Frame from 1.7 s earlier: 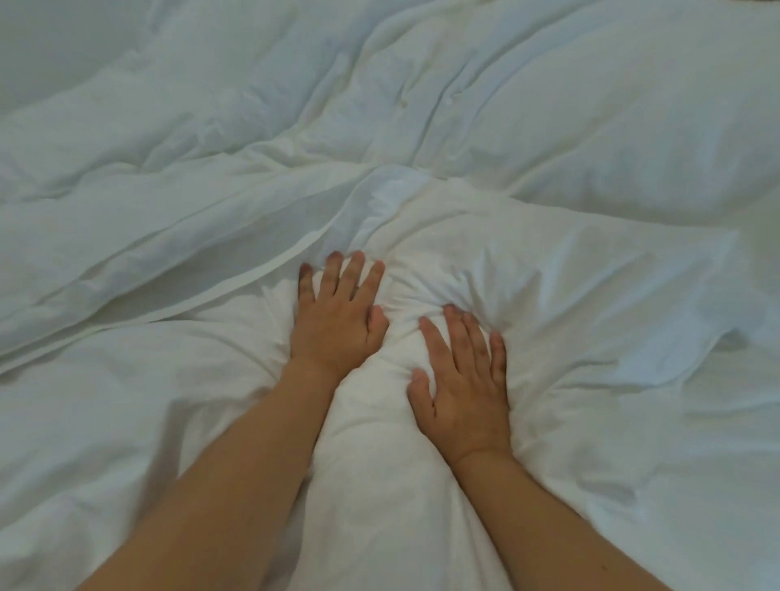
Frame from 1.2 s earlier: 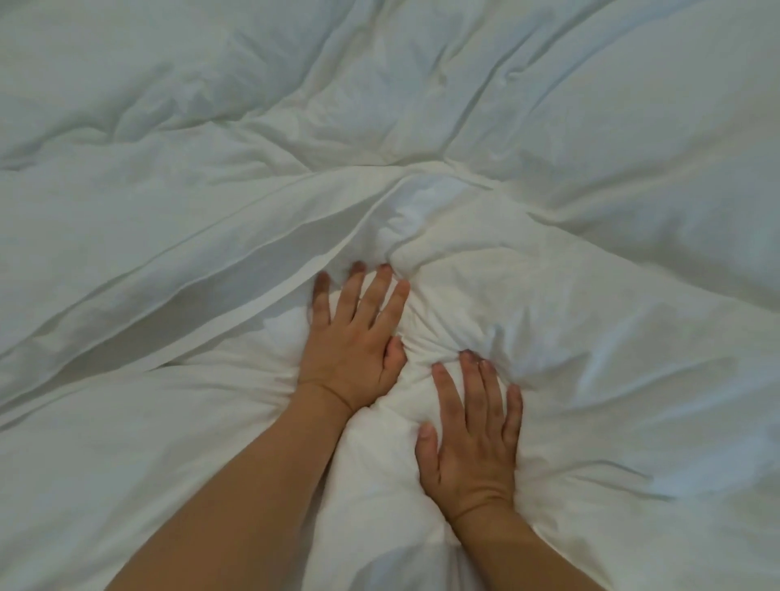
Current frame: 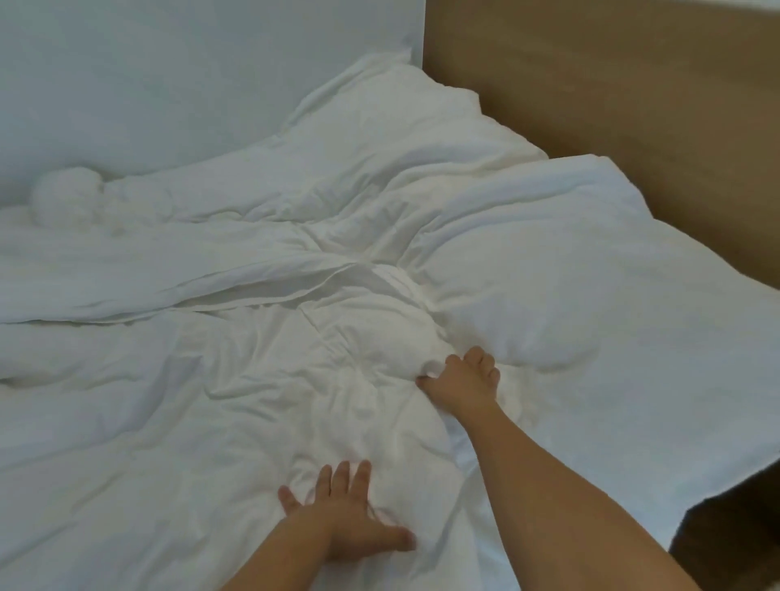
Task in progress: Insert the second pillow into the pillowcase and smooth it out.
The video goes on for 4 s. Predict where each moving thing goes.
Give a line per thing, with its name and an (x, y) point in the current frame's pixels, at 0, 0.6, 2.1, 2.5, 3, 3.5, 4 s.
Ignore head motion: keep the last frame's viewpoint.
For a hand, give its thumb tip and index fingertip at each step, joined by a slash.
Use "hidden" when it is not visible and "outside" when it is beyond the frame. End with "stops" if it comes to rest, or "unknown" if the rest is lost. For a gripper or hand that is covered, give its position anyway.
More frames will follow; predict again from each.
white duvet: (378, 329) (525, 302) (295, 223) (362, 114) (407, 191) (411, 203) (407, 209)
left hand: (409, 533)/(362, 458) (680, 309)/(672, 300) (236, 240)/(246, 254) outside (410, 165)/(405, 149) (407, 163)/(404, 147) (413, 169)/(407, 155)
right hand: (423, 374)/(450, 371) outside (391, 217)/(386, 215) (484, 73)/(488, 84) (447, 190)/(455, 169) stops

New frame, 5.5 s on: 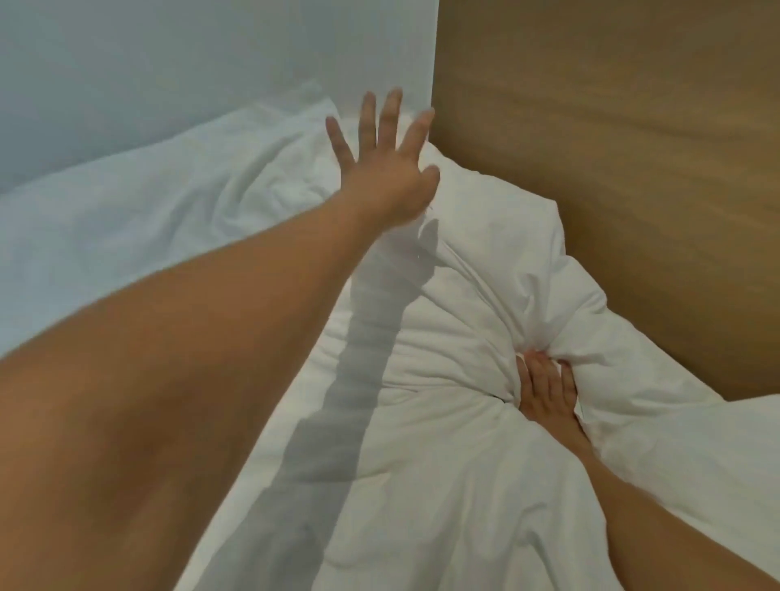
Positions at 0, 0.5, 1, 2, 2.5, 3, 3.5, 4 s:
white duvet: (402, 414) (434, 510) outside outside outside hidden hidden hidden
left hand: (431, 163)/(424, 111) (475, 452)/(438, 387) (421, 575)/(402, 493) outside unknown
right hand: (514, 376)/(524, 350) (498, 393)/(516, 350) (602, 494)/(655, 426) outside outside unknown

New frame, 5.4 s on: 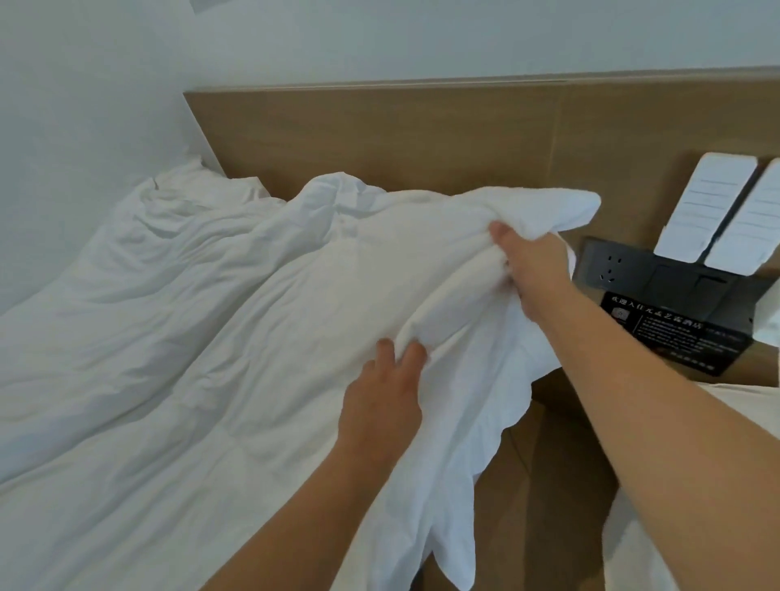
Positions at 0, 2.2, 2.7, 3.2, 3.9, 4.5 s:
white duvet: (268, 366) (196, 489) (183, 502) (156, 515) outside outside
left hand: (400, 390)/(415, 352) outside outside outside outside outside

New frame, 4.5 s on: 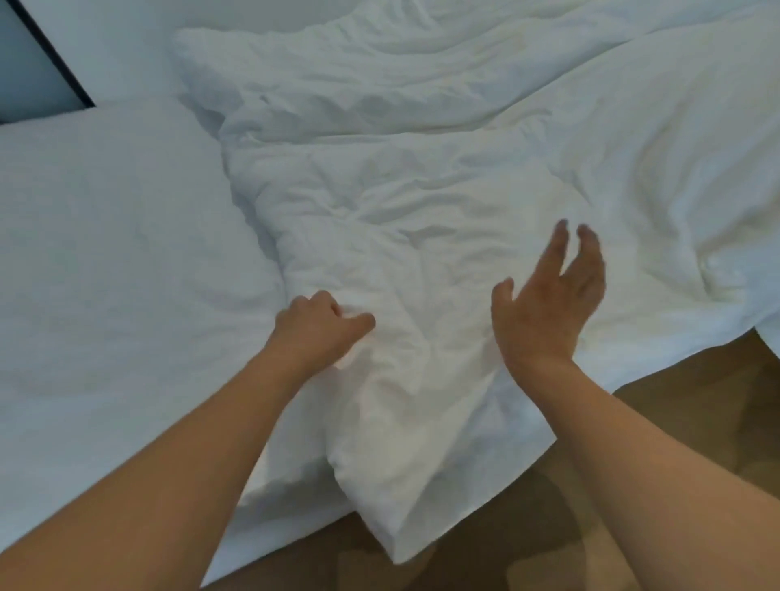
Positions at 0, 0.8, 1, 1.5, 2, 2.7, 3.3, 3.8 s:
white duvet: (512, 195) (462, 179) (464, 157) (416, 130) (347, 61) (306, 96) (320, 97) (316, 87)
left hand: (369, 318)/(337, 318) (309, 296)/(314, 292) (301, 251)/(300, 247) (261, 157)/(233, 183) (209, 15)/(200, 20) (192, 70)/(211, 87) (236, 61)/(245, 88) (233, 64)/(235, 85)
right hand: (511, 280)/(564, 230) (387, 279)/(391, 280) (369, 244)/(375, 235) (305, 141)/(315, 106) (259, 59)/(280, 40) (279, 138)/(297, 119) (283, 143)/(295, 120) (270, 98)/(286, 106)

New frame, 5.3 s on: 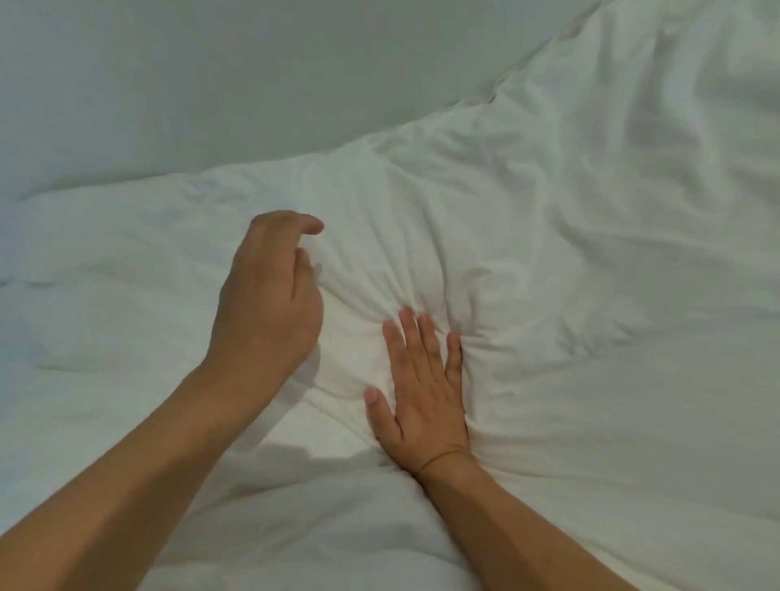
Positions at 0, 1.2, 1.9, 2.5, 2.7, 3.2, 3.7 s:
white duvet: (463, 378) (573, 342) (753, 281) (718, 295) (717, 319) outside outside
left hand: (293, 250)/(315, 220) (327, 297)/(300, 265) (677, 220)/(660, 209) (677, 197)/(694, 142) (679, 190)/(677, 166) outside outside
right hand: (372, 381)/(387, 323) outside outside outside outside outside outside

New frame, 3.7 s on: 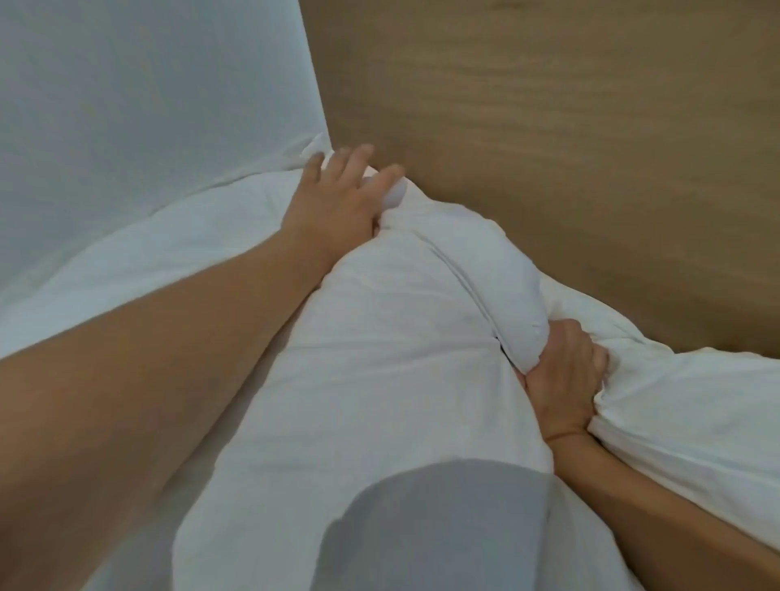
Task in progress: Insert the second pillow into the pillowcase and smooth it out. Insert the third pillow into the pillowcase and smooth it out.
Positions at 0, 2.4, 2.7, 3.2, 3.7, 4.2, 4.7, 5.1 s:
white duvet: (414, 414) hidden outside hidden hidden hidden hidden hidden
right hand: (517, 336)/(537, 342) outside outside unknown

